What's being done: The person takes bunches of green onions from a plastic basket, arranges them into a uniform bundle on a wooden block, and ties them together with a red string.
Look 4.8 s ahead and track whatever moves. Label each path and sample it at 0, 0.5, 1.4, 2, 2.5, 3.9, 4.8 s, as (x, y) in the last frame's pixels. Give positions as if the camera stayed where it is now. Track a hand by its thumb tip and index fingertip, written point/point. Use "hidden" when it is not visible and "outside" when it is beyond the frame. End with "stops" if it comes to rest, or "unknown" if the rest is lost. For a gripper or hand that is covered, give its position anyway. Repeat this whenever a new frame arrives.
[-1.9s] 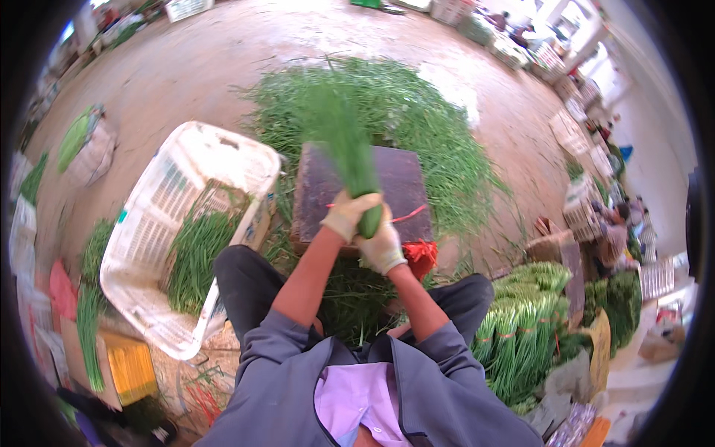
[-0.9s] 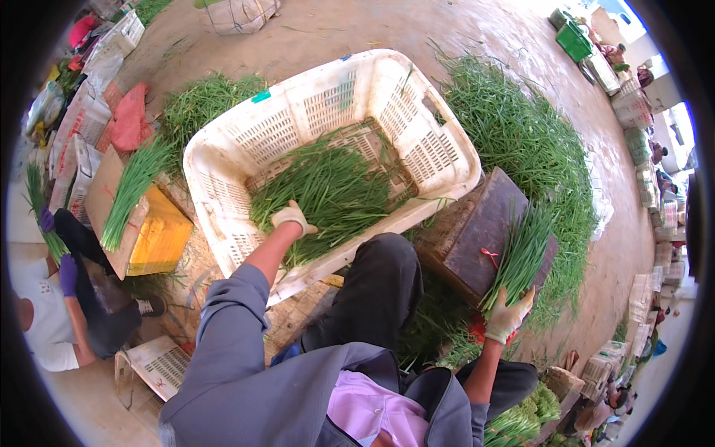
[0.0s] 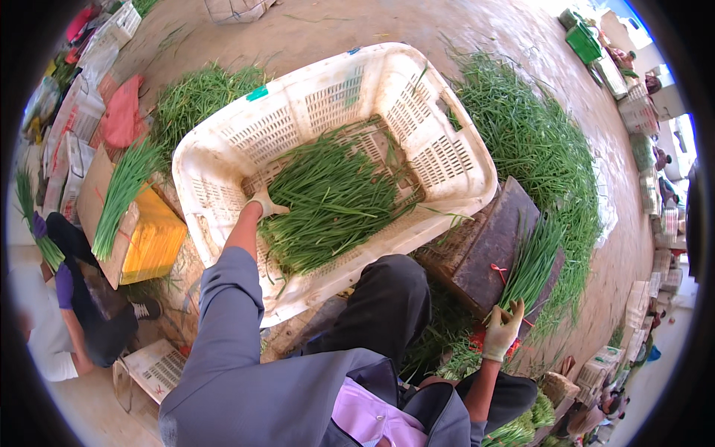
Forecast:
bunch of green onions: hidden hidden hidden (303, 171) (317, 169) (290, 189) (360, 145)
left hand: (287, 213)/(263, 181) (349, 216)/(358, 208) (253, 195)/(252, 203) (282, 210)/(266, 179) (296, 208)/(284, 181) (294, 200)/(298, 207) (310, 237)/(296, 221)
right hand: (497, 309)/(521, 299) (489, 311)/(512, 298) (478, 308)/(499, 292) (466, 310)/(486, 292) (464, 312)/(482, 294) (288, 197)/(308, 212) (369, 187)/(357, 186)

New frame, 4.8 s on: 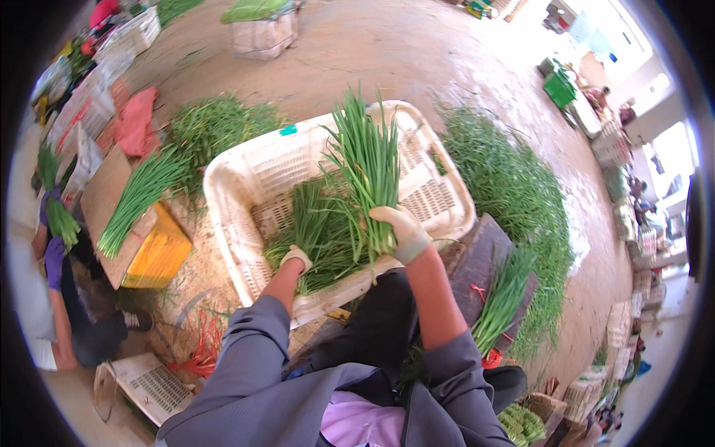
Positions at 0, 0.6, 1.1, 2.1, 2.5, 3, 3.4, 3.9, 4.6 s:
bunch of green onions: (370, 179) (474, 266) (465, 295) (517, 336) (545, 364) (535, 347) (534, 347) (537, 354) (456, 267)
left hand: (306, 265)/(292, 251) (348, 224)/(339, 210) (482, 306)/(487, 282) (441, 320)/(439, 316) (414, 338)/(417, 313) (465, 351)/(474, 344) (467, 341)/(469, 339) (454, 339)/(474, 297) (476, 263)/(477, 245)
right hand: (376, 212)/(365, 211) (468, 313)/(458, 298) (441, 353)/(453, 321) (553, 342)/(536, 352) (575, 344)/(556, 354) (565, 344)/(546, 356) (569, 351)/(552, 362) (554, 332)/(537, 346) (441, 342)/(446, 328)

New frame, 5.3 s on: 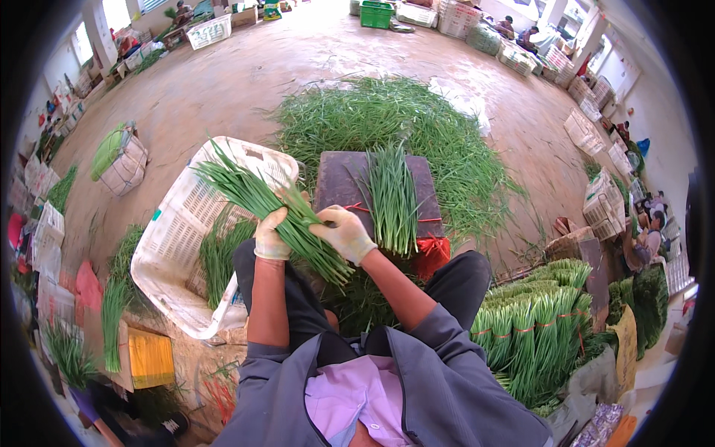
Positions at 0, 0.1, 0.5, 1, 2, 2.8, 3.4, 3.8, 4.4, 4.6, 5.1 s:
bunch of green onions: (274, 215) (272, 221) (251, 222) (242, 223) (252, 223) (256, 220) (260, 226) (255, 228) (254, 224) (248, 220) (250, 227)
left hand: (280, 210)/(286, 193) (274, 211)/(277, 197) (223, 203)/(229, 195) (220, 201)/(226, 201) (227, 215)/(239, 207) (228, 210)/(239, 208) (234, 210)/(245, 210) (228, 212)/(237, 212) (242, 204)/(246, 203) (256, 205)/(256, 200) (229, 211)/(233, 206)
right hand: (311, 230)/(315, 216) (333, 218)/(328, 216) (364, 277)/(363, 259) (350, 265)/(350, 256) (333, 250)/(332, 254) (317, 257)/(318, 252) (337, 218)/(336, 213) (323, 237)/(320, 231) (322, 232)/(324, 228) (307, 230)/(309, 223) (360, 270)/(361, 267)

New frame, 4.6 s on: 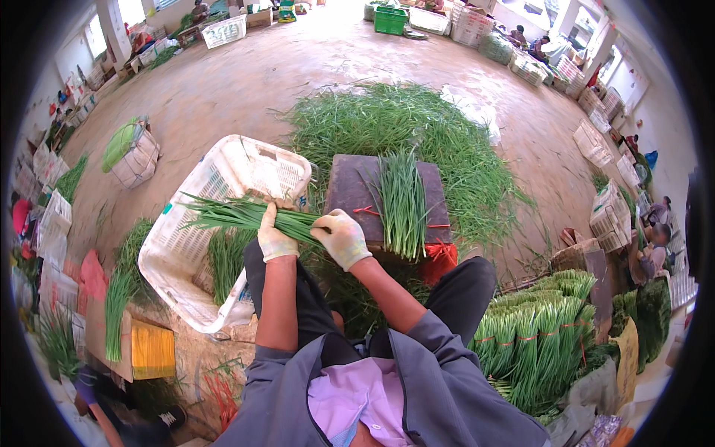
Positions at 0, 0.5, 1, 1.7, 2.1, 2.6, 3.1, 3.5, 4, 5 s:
bunch of green onions: (259, 218) (261, 226) (264, 233) (261, 238) (268, 234) (270, 230) (271, 240) (278, 239) (268, 243) (277, 234)
left hand: (268, 204)/(268, 199) (241, 208)/(245, 204) (237, 221)/(239, 203) (233, 221)/(236, 221) (249, 217)/(250, 215) (252, 214)/(255, 214) (244, 224)/(249, 215) (256, 226)/(260, 204) (243, 226)/(249, 202) (259, 216)/(262, 200)
right hand: (318, 230)/(320, 224) (368, 273)/(368, 269) (352, 231)/(355, 221) (339, 263)/(341, 247) (341, 244)/(340, 242) (311, 276)/(314, 267) (358, 261)/(359, 255) (334, 242)/(333, 236) (337, 256)/(336, 249) (345, 252)/(346, 234)

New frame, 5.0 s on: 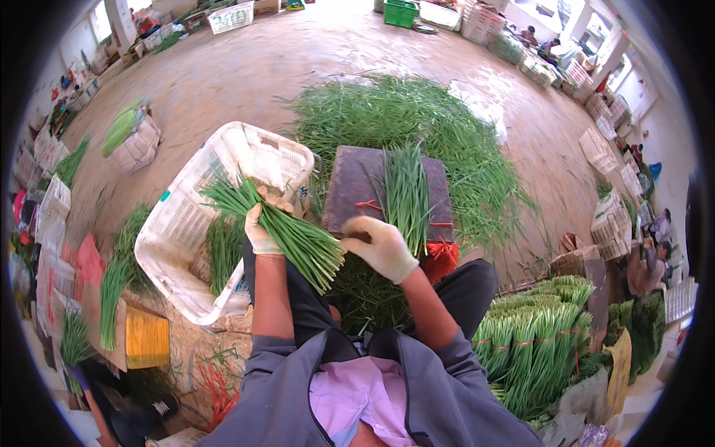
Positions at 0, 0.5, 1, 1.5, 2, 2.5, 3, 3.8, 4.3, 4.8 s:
bunch of green onions: (275, 226) (268, 222) (274, 219) (263, 226) (286, 208) (431, 200) (430, 201) (414, 184) (427, 197) (427, 197)
bunch of green onions: hidden hidden hidden hidden hidden hidden hidden hidden (223, 262) (205, 274)
left hand: (256, 207)/(260, 191) (244, 194)/(250, 208) (257, 198)/(260, 196) (235, 205)/(244, 218) (296, 199)/(303, 194) (350, 204)/(346, 194) (384, 273)/(395, 252) (219, 227)/(208, 224) (246, 289)/(217, 288) (211, 289)/(211, 292)
right hand: (345, 247)/(346, 229) (358, 265)/(359, 262) (338, 237)/(342, 231) (356, 261)/(361, 243) (312, 270)/(334, 216) (424, 215)/(441, 209) (417, 219)/(448, 213) (387, 229)/(392, 206) (384, 241)/(387, 218) (379, 241)/(378, 219)

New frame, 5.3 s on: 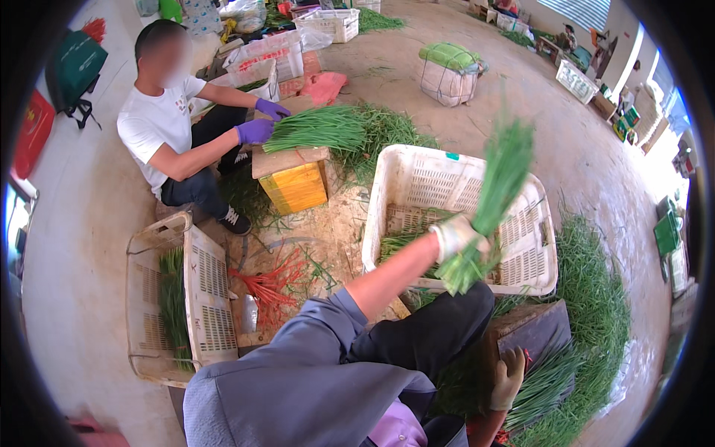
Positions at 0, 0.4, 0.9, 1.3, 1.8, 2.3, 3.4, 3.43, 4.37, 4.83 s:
bunch of green onions: (489, 207) (561, 323) (543, 302) (529, 289) (512, 271) (505, 272) (520, 288) (518, 286) (520, 287) (512, 284)
left hand: (487, 251)/(490, 233) (544, 353)/(559, 329) (525, 343)/(536, 326) (517, 329)/(525, 321) (516, 312)/(519, 301) (508, 305)/(513, 294) (511, 327)/(530, 308) (511, 327)/(529, 308) (510, 325)/(532, 303) (507, 314)/(527, 293)
right hand: (500, 365)/(518, 347) (520, 362)/(543, 349) (514, 350)/(531, 348) (510, 350)/(516, 345) (454, 385)/(459, 378) (442, 397)/(456, 384) (484, 384)/(495, 377) (487, 380)/(500, 374) (482, 383)/(491, 377) (458, 393)/(467, 387)

